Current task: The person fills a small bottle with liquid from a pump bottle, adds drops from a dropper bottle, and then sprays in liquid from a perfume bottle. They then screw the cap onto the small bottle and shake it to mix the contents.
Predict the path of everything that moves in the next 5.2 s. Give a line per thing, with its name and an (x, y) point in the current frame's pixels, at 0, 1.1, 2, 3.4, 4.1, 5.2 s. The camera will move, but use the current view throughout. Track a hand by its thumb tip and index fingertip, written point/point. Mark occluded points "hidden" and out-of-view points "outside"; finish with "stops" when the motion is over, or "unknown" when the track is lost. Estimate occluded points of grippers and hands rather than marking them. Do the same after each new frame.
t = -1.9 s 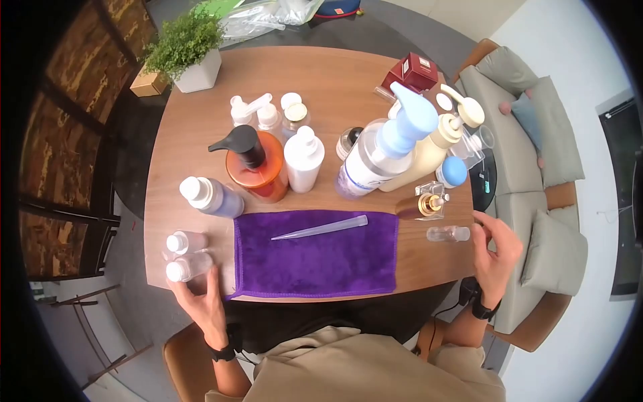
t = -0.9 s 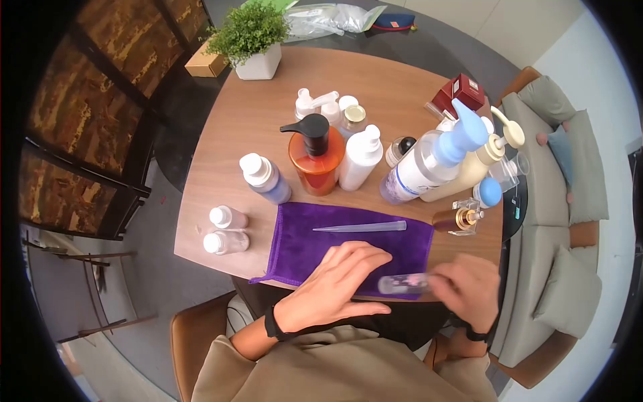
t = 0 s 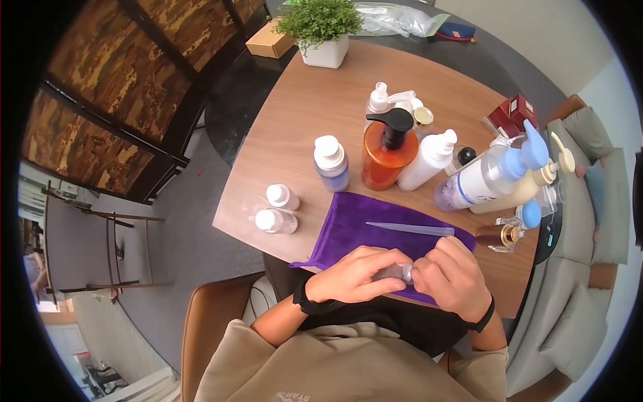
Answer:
small translucent bottle cap: (412, 273) (414, 271) (421, 270) (434, 274) (436, 266) (437, 270)
left hand: (403, 288)/(409, 268) (403, 283)/(410, 267) (404, 282)/(406, 267) (412, 281)/(412, 267) (410, 276)/(410, 264) unknown
right hand: (410, 269)/(427, 272) (415, 266)/(425, 266) (409, 281)/(429, 274) (432, 287)/(431, 282) (434, 282)/(435, 267) (504, 253)/(522, 224)

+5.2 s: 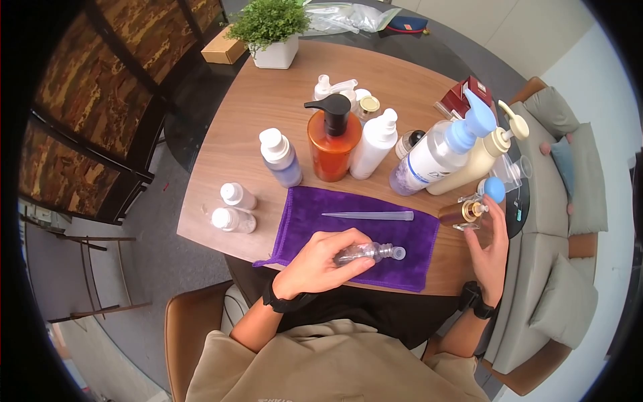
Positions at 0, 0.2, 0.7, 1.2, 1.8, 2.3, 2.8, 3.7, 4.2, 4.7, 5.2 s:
clear glass perfume bottle: (470, 213) (470, 213) (471, 217) (471, 230) (467, 234) (471, 236) (472, 236) (471, 237) (470, 237) (470, 238) (466, 244)
right hand: (469, 230)/(484, 199) (473, 227)/(487, 199) (466, 231)/(483, 202) (467, 238)/(484, 215) (477, 237)/(486, 226) (488, 239)/(489, 232) (490, 236)/(494, 231) (490, 238)/(493, 232) (487, 236)/(490, 230) (485, 237)/(488, 230) (459, 256)/(472, 237)

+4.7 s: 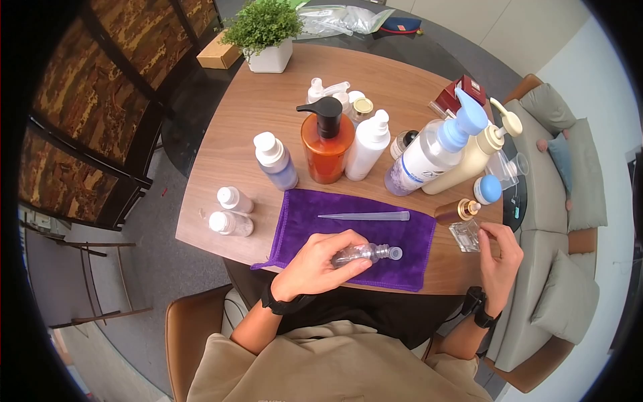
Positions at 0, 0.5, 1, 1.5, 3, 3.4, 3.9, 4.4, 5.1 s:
small clear plastic bottle: (355, 253) (355, 254) (357, 253) (356, 251) (337, 255) (344, 255) (348, 263) stops
clear glass perfume bottle: (466, 236) (462, 243) (417, 268) (400, 266) (367, 274) (379, 259) (386, 246) (391, 247) (392, 246)
left hand: (369, 262)/(366, 251) (367, 262)/(365, 252) (367, 261)/(363, 249) (363, 262)/(360, 245) (360, 282)/(365, 237) (363, 271)/(370, 234) (362, 287)/(370, 242) stops
right hand: (481, 235)/(485, 228) (456, 255)/(469, 236) (414, 284)/(423, 256) (397, 285)/(402, 252) (389, 274)/(361, 241) (404, 252)/(368, 232) (374, 266)/(381, 220) (373, 269)/(387, 220) (373, 269)/(386, 222)

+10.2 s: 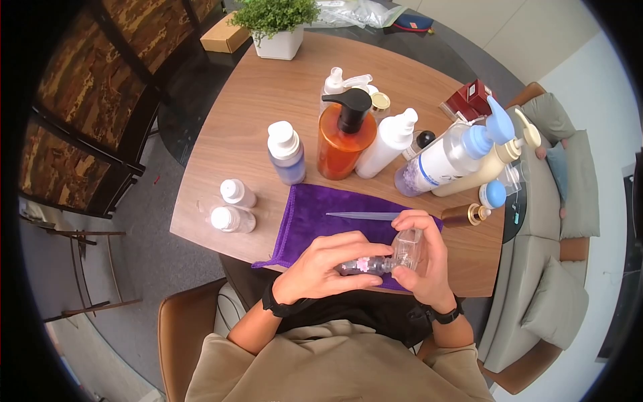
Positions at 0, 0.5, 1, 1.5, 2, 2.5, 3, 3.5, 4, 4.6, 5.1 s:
small clear plastic bottle: (365, 265) (365, 267) (363, 266) (364, 264) (366, 262) (365, 254) (354, 244) (354, 242) (356, 244) (356, 245) (364, 245)
clear glass perfume bottle: (407, 250) (410, 254) (405, 254) (432, 256) (468, 265) (482, 251) (480, 248) (482, 242) stops
left hand: (377, 286)/(387, 252) (377, 288)/(387, 254) (375, 286)/(384, 253) (375, 285)/(385, 249) (376, 280)/(386, 247) (378, 270)/(382, 240) (360, 237)/(363, 222) (353, 233)/(362, 220) (363, 245)/(359, 222) (366, 249)/(360, 229) (375, 260)/(369, 235)
right hand: (387, 273)/(399, 228) (390, 276)/(403, 230) (384, 287)/(397, 228) (401, 291)/(425, 228) (434, 284)/(465, 244) (457, 258)/(483, 233) (461, 253)/(488, 229) (484, 244)/(516, 227) (447, 257)/(452, 251) (480, 224)/(497, 211) (470, 218)/(482, 207)

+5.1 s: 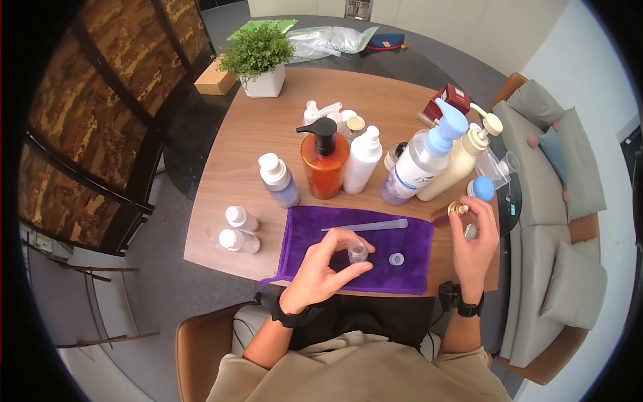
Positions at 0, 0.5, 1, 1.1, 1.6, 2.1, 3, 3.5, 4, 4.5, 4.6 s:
amber dropper bottle: (442, 215) (441, 223) (407, 222) (398, 223) (335, 269) (333, 295) (354, 320) (358, 304) (345, 294) (324, 277) (324, 276)
gold-collared dropper cap: (458, 210) (463, 221) (436, 226) (426, 225) (350, 278) (349, 304) (387, 337) (404, 304) (420, 275) (435, 237) (432, 236)
left hand: (368, 265)/(359, 243) (373, 272)/(367, 244) (373, 275)/(367, 235) (370, 274)/(360, 229) (354, 285)/(353, 258) (362, 314)/(361, 293) (383, 341)/(378, 317) (384, 325)/(371, 308) (368, 308)/(352, 293) (345, 283)/(332, 272) (346, 282)/(331, 271)
right hand: (455, 214)/(464, 201) (457, 229)/(469, 211) (426, 236)/(441, 218) (420, 233)/(434, 216) (334, 307)/(348, 279) (349, 318)/(386, 316) (391, 351)/(389, 327) (396, 318)/(406, 291) (417, 288)/(422, 259) (445, 240)/(441, 215) (442, 239)/(436, 215)

